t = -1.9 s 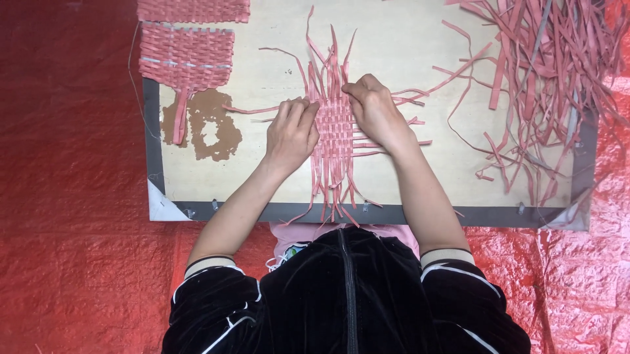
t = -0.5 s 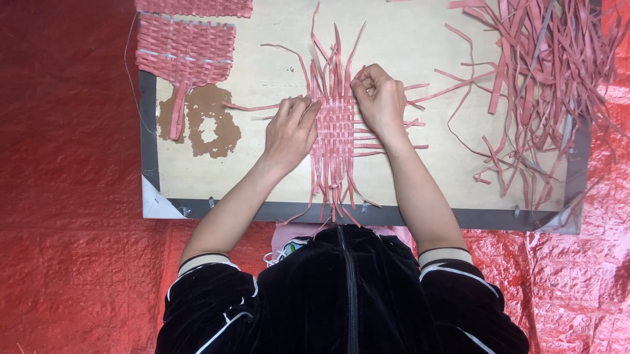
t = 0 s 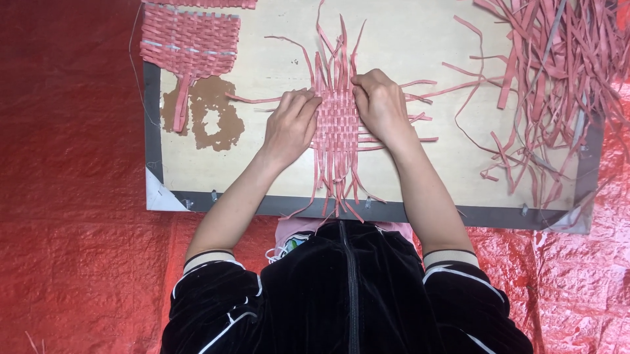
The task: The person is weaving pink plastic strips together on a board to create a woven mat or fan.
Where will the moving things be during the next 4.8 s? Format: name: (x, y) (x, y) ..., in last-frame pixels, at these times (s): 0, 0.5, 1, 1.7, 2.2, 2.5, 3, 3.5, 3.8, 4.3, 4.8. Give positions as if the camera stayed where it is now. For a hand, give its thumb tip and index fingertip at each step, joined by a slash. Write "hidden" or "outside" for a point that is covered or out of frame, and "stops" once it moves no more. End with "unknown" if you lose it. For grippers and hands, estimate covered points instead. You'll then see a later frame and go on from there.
left hand: (314, 107)/(319, 99) (317, 104)/(320, 98) (321, 149)/(315, 103) (311, 154)/(301, 138) (310, 152)/(301, 137) (311, 151)/(301, 135) (313, 149)/(303, 135) (313, 150)/(302, 135) (321, 151)/(313, 126) (320, 148)/(316, 120) (323, 144)/(318, 116)
right hand: (359, 88)/(353, 84) (361, 100)/(354, 83) (354, 128)/(358, 88) (360, 155)/(363, 149) (354, 148)/(364, 148) (344, 147)/(354, 143) (344, 143)/(348, 136) (345, 146)/(349, 139) (345, 143)/(348, 136) (348, 141)/(349, 141) (352, 137)/(353, 134)

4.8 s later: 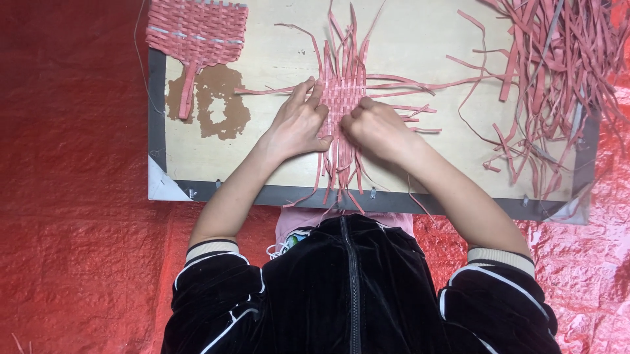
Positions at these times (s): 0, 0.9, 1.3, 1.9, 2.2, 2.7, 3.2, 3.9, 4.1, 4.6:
left hand: (324, 138)/(320, 111) (311, 143)/(306, 129) (312, 143)/(306, 128) (312, 143)/(307, 129) (312, 144)/(307, 128) (313, 147)/(308, 127) (328, 112)/(324, 98) (339, 121)/(326, 93) (337, 118)/(325, 94) (343, 117)/(333, 85)
right hand: (353, 131)/(354, 128) (357, 137)/(364, 138) (358, 134)/(366, 137) (337, 139)/(347, 138) (340, 138)/(343, 137) (338, 136)/(341, 138) (333, 130)/(345, 135) (354, 129)/(351, 107) (355, 130)/(361, 91) (355, 135)/(355, 84)

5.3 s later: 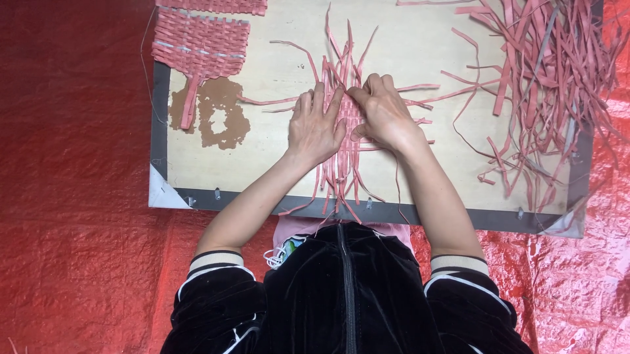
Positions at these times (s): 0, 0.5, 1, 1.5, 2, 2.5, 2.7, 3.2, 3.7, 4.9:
right hand: (354, 141)/(353, 94) (355, 139)/(353, 92) (352, 142)/(354, 94) (348, 138)/(351, 94) (351, 136)/(351, 91) (350, 137)/(351, 90) (350, 137)/(351, 91) (350, 139)/(357, 92) (350, 137)/(353, 92) (368, 98)/(364, 96)

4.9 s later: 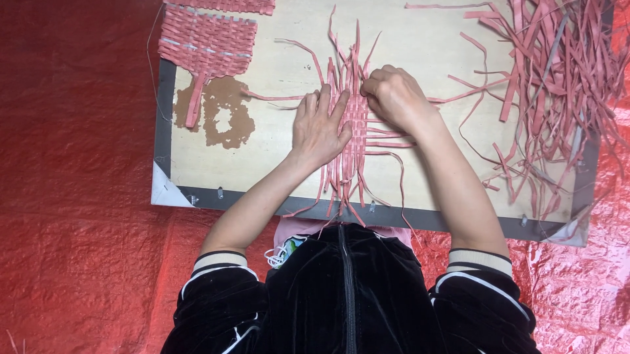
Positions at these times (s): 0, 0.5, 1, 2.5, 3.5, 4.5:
left hand: (347, 122)/(345, 92) (347, 121)/(345, 93) (347, 120)/(344, 93) (338, 117)/(322, 86) (302, 100)/(312, 76) (309, 108)/(325, 80)
right hand: (372, 98)/(369, 96) (373, 93)/(363, 96) (366, 114)/(361, 95) (358, 130)/(359, 99) stops

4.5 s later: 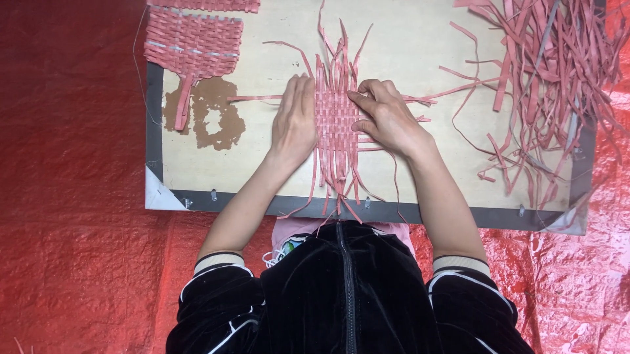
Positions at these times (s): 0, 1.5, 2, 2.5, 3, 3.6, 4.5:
left hand: (300, 107)/(314, 78) (345, 125)/(333, 96) (343, 121)/(332, 95) (342, 122)/(333, 95) (341, 125)/(331, 94) (341, 124)/(334, 91) (340, 124)/(341, 97)
right hand: (351, 130)/(351, 98) (369, 144)/(373, 138) (349, 111)/(342, 93) (347, 111)/(343, 92) (349, 111)/(347, 90) (351, 109)/(343, 75) (348, 105)/(343, 79)

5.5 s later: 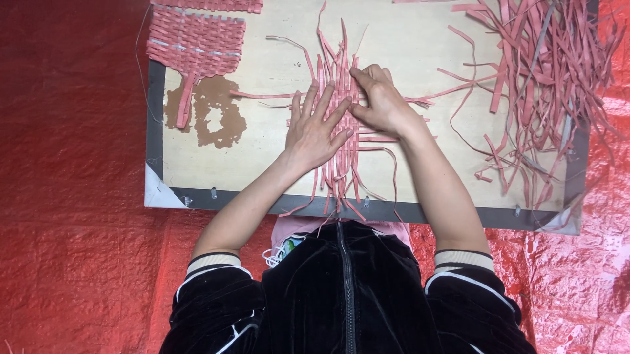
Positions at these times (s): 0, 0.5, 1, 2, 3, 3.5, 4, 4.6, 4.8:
left hand: (352, 130)/(348, 99) (352, 129)/(352, 101) (352, 131)/(354, 103) (353, 132)/(354, 104) (359, 138)/(353, 103) (360, 141)/(354, 103) (359, 143)/(354, 104) (358, 141)/(354, 104) (358, 141)/(358, 107)
right hand: (356, 108)/(354, 71) (365, 101)/(354, 64) (361, 100)/(352, 95) (370, 103)/(349, 91) (362, 87)/(357, 77) (367, 92)/(363, 78) (365, 88)/(361, 81) (366, 83)/(365, 84) (365, 82)/(364, 83)

